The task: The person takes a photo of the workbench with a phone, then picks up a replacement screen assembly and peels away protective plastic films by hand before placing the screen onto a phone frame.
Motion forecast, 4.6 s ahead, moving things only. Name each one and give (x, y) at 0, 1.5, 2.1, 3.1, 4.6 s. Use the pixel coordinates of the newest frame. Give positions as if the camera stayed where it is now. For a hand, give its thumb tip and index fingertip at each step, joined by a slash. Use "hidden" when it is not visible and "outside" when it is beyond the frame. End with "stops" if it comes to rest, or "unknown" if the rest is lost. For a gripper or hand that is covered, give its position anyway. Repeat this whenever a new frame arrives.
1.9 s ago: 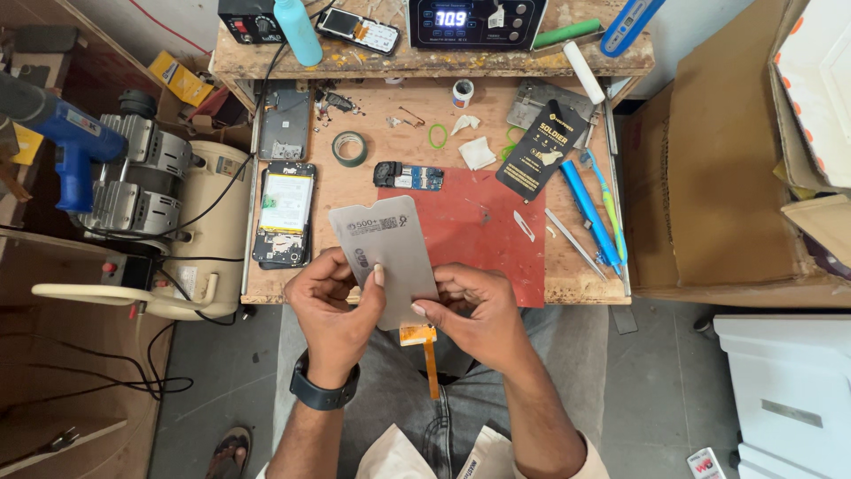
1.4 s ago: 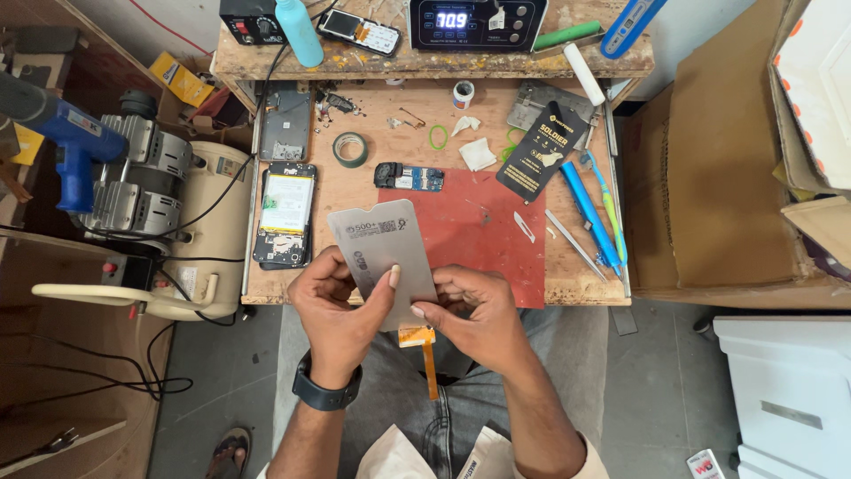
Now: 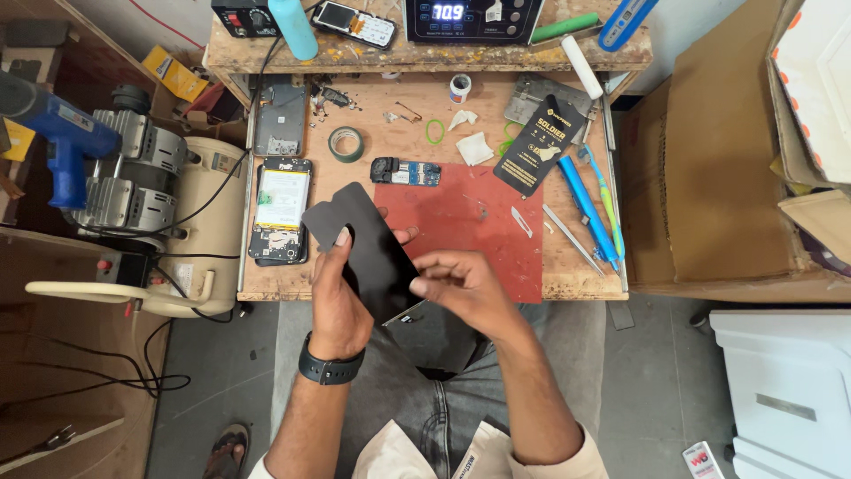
phone screen assembly with orange flex cable: (366, 254) (357, 257) (355, 258) (357, 257) (457, 201)
left hand: (342, 230)/(376, 209) (328, 228)/(370, 213) (317, 230)/(368, 215) (315, 231)/(367, 218) (425, 281)/(420, 261)
right hand: (415, 286)/(408, 273) (407, 270)/(411, 270) (414, 284)/(415, 262) (446, 247)/(444, 264) (457, 247)/(464, 230)

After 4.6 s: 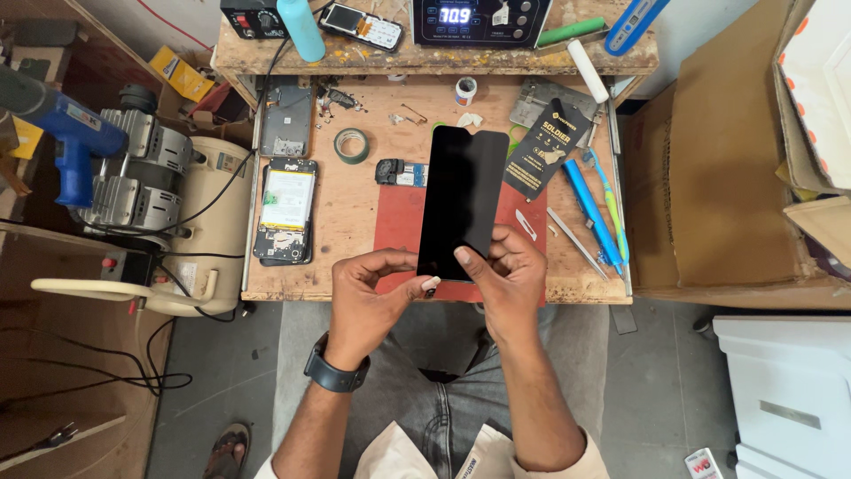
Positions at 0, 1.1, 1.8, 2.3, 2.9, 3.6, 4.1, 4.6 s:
phone screen assembly with orange flex cable: (461, 204) (437, 220) (419, 237) (414, 238) (460, 228) (437, 234) (444, 221) (388, 258)
left hand: (429, 282)/(424, 263) (376, 243)/(382, 243) (389, 262)/(388, 256) (379, 259)/(382, 256) (396, 289)/(390, 282) (404, 263)/(404, 250) (405, 266)/(408, 259) (288, 232)/(290, 224)
right hand: (462, 249)/(468, 232) (438, 265)/(450, 255) (428, 280)/(435, 263) (419, 278)/(427, 264) (446, 265)/(455, 249) (436, 268)/(443, 254) (440, 259)/(448, 244) (413, 289)/(416, 274)

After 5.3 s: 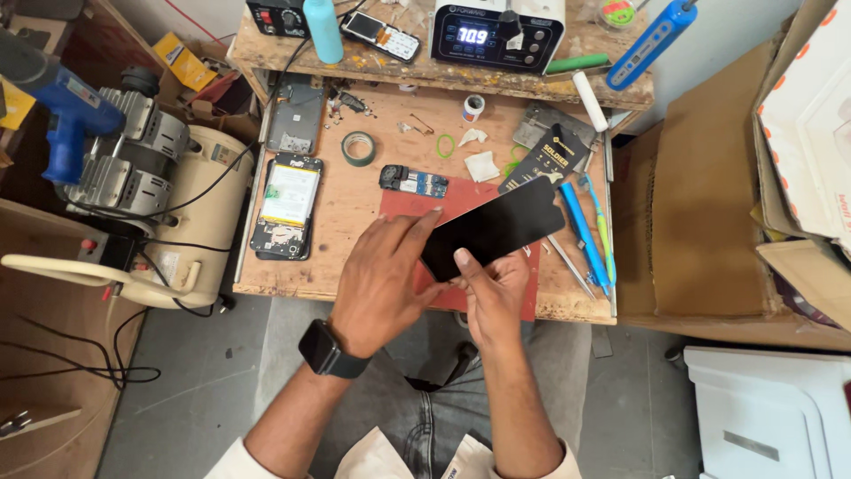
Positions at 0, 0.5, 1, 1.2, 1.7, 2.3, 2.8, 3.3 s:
phone screen assembly with orange flex cable: (491, 229) (434, 250) (451, 274) stops
left hand: (445, 290)/(439, 205) (379, 283)/(401, 210) (396, 299)/(411, 239) (390, 313)/(412, 219) (399, 310)/(394, 213) (405, 311)/(396, 215) (415, 296)/(407, 236) (410, 291)/(406, 239)
right hand: (462, 255)/(477, 234) (479, 258)/(482, 239) (488, 276)/(505, 277) (522, 262)/(537, 248) (504, 331)/(532, 273) (526, 267)/(541, 251) (521, 251)/(529, 249) (467, 268)/(488, 227)

